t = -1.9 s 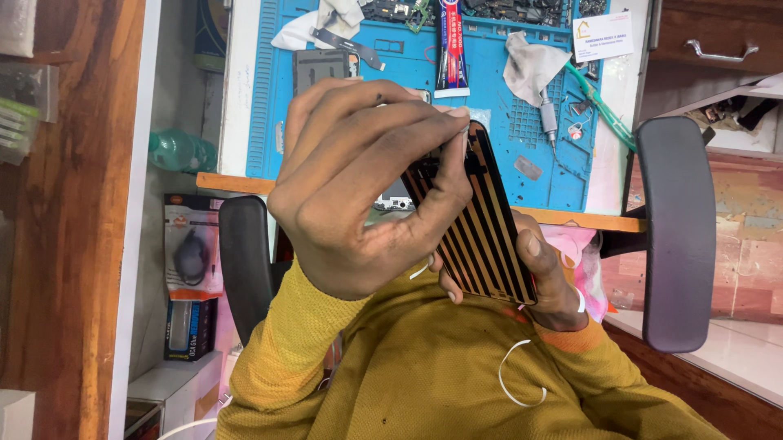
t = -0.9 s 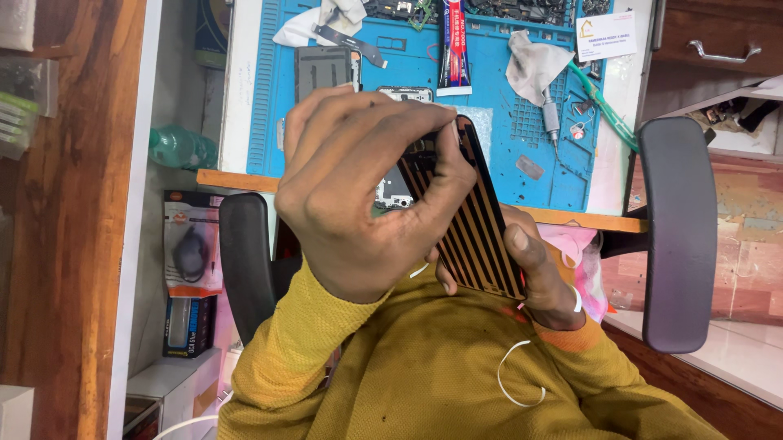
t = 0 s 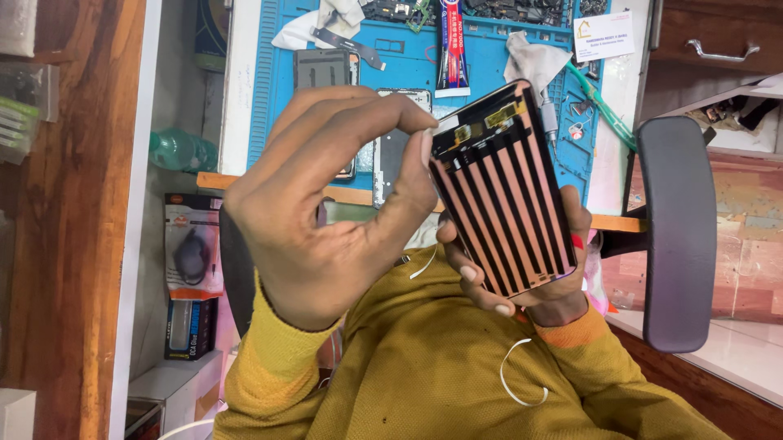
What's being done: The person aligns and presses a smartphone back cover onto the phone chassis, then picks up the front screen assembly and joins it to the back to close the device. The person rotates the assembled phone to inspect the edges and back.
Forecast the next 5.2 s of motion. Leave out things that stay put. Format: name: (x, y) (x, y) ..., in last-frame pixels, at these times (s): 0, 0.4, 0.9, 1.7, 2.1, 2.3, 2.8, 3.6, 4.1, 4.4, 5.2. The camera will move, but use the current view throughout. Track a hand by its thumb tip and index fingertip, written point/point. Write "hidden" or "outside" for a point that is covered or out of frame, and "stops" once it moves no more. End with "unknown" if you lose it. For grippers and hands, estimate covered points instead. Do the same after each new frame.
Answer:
phone display panel with copper and black striped back: (502, 196) (517, 179) (509, 167) (508, 197) (505, 199) (503, 198) (503, 195) (505, 199) (523, 196) (507, 216) (559, 155)
left hand: (422, 135)/(408, 122) (386, 145)/(365, 132) (615, 362)/(646, 330) (422, 145)/(417, 101) (432, 156)/(430, 130) (429, 149)/(434, 109) (420, 137)/(433, 102) (430, 143)/(437, 101) (432, 159)/(439, 55) (429, 261)/(474, 102) (416, 155)/(437, 121)
right hand: (580, 188)/(458, 177) (596, 180)/(482, 174) (585, 171)/(480, 167) (594, 197)/(465, 178) (591, 204)/(467, 165) (591, 200)/(462, 180) (588, 195)/(458, 191) (590, 198)/(468, 195) (597, 188)/(477, 189) (577, 192)/(459, 209) (637, 152)/(524, 138)

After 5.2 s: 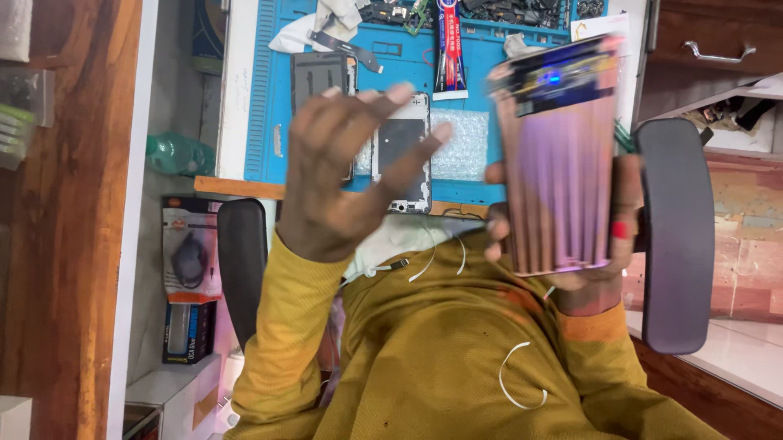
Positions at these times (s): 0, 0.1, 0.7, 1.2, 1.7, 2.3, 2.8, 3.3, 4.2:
phone display panel with copper and black striped back: (557, 159) (502, 181) (466, 220) (520, 245) (633, 170) (640, 177) (685, 182) (677, 170) (713, 186)
phone chassis with black and silver inner plate: (401, 152) (401, 152) (401, 152) (401, 152) (401, 152) (426, 162) (491, 101) (475, 90) (428, 103)
bubble wrap sleeve: (440, 144) (440, 144) (440, 144) (440, 144) (440, 144) (440, 144) (447, 161) (442, 156) (430, 145)
left hand: (416, 160)/(435, 127) (430, 177)/(472, 157) (412, 235)/(446, 164) (458, 281)/(476, 189) (350, 146)/(399, 101) (401, 155)/(447, 140) (478, 152)/(480, 83) (440, 96)/(456, 56) (422, 120)/(432, 61)
right hand: (635, 156)/(522, 142) (569, 162)/(475, 161) (501, 182)/(470, 154) (491, 299)/(536, 154) (625, 219)/(670, 87) (640, 222)/(667, 92) (741, 228)/(729, 87) (735, 216)/(698, 89) (749, 159)/(685, 98)

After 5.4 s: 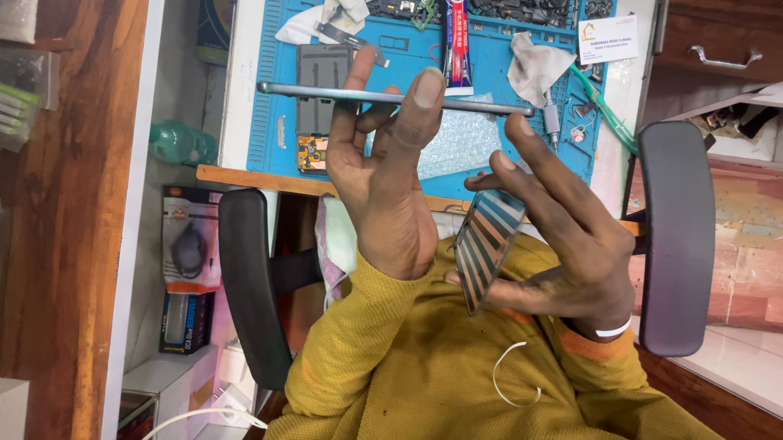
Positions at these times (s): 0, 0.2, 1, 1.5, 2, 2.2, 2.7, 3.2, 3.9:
phone display panel with copper and black striped back: (487, 238) (483, 234) (545, 263) (680, 201) (539, 94) (499, 106) (567, 89) (587, 148) (544, 126)
phone chassis with black and silver inner plate: (394, 99) (395, 104) (388, 111) (341, 173) (305, 182) (304, 175) (324, 163) (357, 190) (388, 149)
left hand: (427, 109)/(377, 56) (433, 113)/(376, 56) (435, 129)/(349, 63) (406, 293)/(334, 78) (383, 275)/(306, 100) (374, 272)/(302, 102) (384, 261)/(315, 99) (375, 207)/(352, 105) (436, 262)/(388, 117)
right hand: (452, 275)/(501, 160) (444, 259)/(497, 151) (507, 300)/(564, 168) (743, 199)/(736, 102) (508, 135)/(577, 46) (467, 144)/(524, 62) (499, 159)/(573, 58) (477, 227)/(602, 123) (451, 225)/(560, 88)

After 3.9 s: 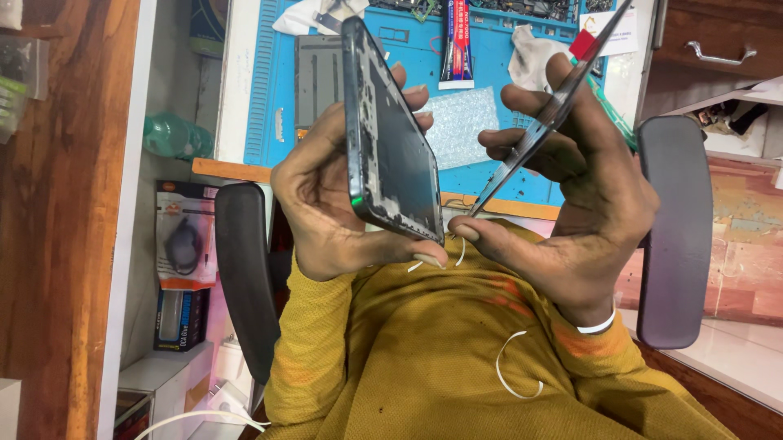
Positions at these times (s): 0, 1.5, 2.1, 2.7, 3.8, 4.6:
phone display panel with copper and black striped back: (551, 116) (466, 116) (438, 120) (400, 106) (379, 117) (373, 115)
phone chassis with black and silver inner plate: (391, 141) (429, 123) (416, 126) (386, 121) (342, 131) (341, 131)
left hand: (440, 254)/(392, 107) (447, 197)/(421, 94) (434, 185)/(413, 84) (417, 167)/(396, 80) (369, 164)/(358, 113) (376, 163)/(360, 113)
right hand: (455, 218)/(568, 78) (451, 213)/(467, 80) (442, 206)/(440, 77) (430, 205)/(418, 66) (405, 203)/(395, 49) (410, 204)/(392, 51)

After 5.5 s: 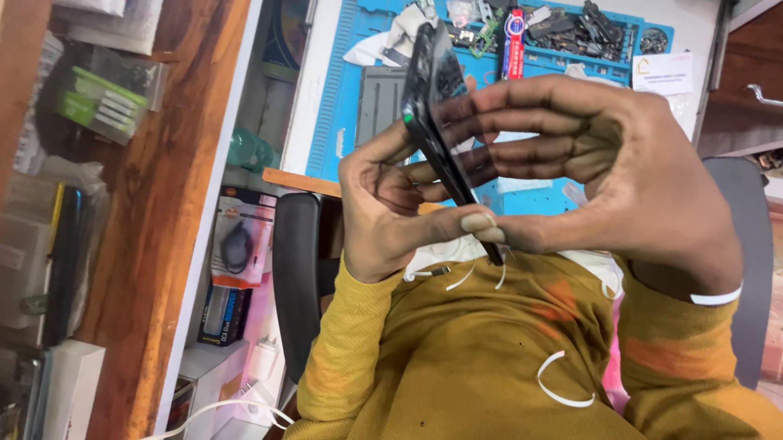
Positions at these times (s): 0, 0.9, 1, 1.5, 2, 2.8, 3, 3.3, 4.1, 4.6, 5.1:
phone display panel with copper and black striped back: (455, 128) (473, 140) (474, 140) (476, 147) (485, 158) (538, 176) (558, 178) (573, 181) (534, 148) (554, 178) (524, 183)
phone chassis with black and silver inner plate: (440, 144) (463, 140) (464, 140) (467, 147) (476, 158) (539, 163) (559, 171) (573, 174) (534, 135) (555, 165) (526, 171)
left hand: (482, 214)/(459, 108) (493, 242)/(454, 96) (491, 243)/(453, 98) (493, 250)/(458, 103) (497, 257)/(470, 113) (571, 213)/(499, 132) (603, 201)/(528, 158) (601, 201)/(545, 173) (481, 128)/(459, 100) (424, 126)/(407, 93) (390, 123)/(390, 100)
right hand: (499, 218)/(485, 100) (506, 244)/(497, 104) (505, 244)/(500, 104) (505, 252)/(500, 110) (505, 253)/(522, 112) (556, 197)/(623, 145) (576, 180)/(630, 158) (551, 201)/(635, 169) (509, 206)/(634, 122) (655, 196)/(693, 131) (634, 191)/(637, 156)

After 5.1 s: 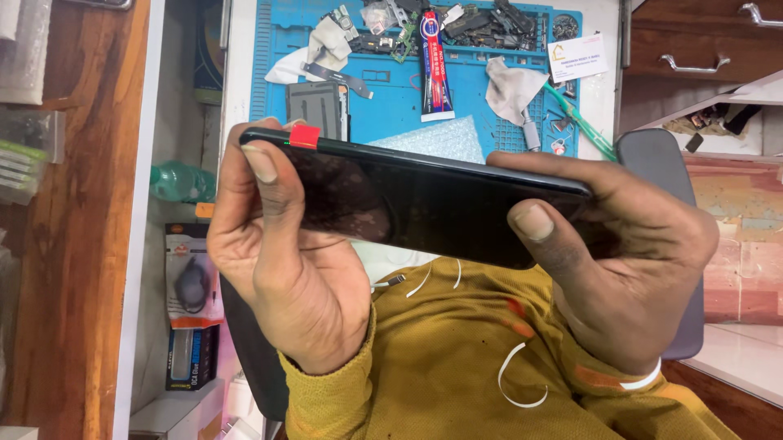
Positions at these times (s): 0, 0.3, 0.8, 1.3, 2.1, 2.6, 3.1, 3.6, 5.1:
phone display panel with copper and black striped back: (416, 205) (413, 211) (415, 210) (422, 230) (457, 220) (494, 227) (448, 188) (449, 272) (457, 290)
phone chassis with black and silver inner plate: (416, 193) (413, 199) (415, 198) (422, 214) (457, 215) (488, 221) (443, 186) (444, 262) (453, 272)
left hand: (268, 166)/(265, 142) (259, 168)/(263, 146) (263, 169)/(270, 144) (274, 219)/(275, 187) (372, 215)/(339, 173) (430, 237)/(398, 200) (409, 210)/(379, 128) (449, 251)/(448, 171) (447, 244)/(444, 161)
right hand: (521, 198)/(525, 160) (551, 213)/(530, 169) (538, 199)/(525, 169) (555, 206)/(541, 195) (587, 170)/(551, 172) (599, 163)/(562, 180) (557, 168)/(514, 152) (476, 236)/(489, 170) (489, 192)/(511, 192)

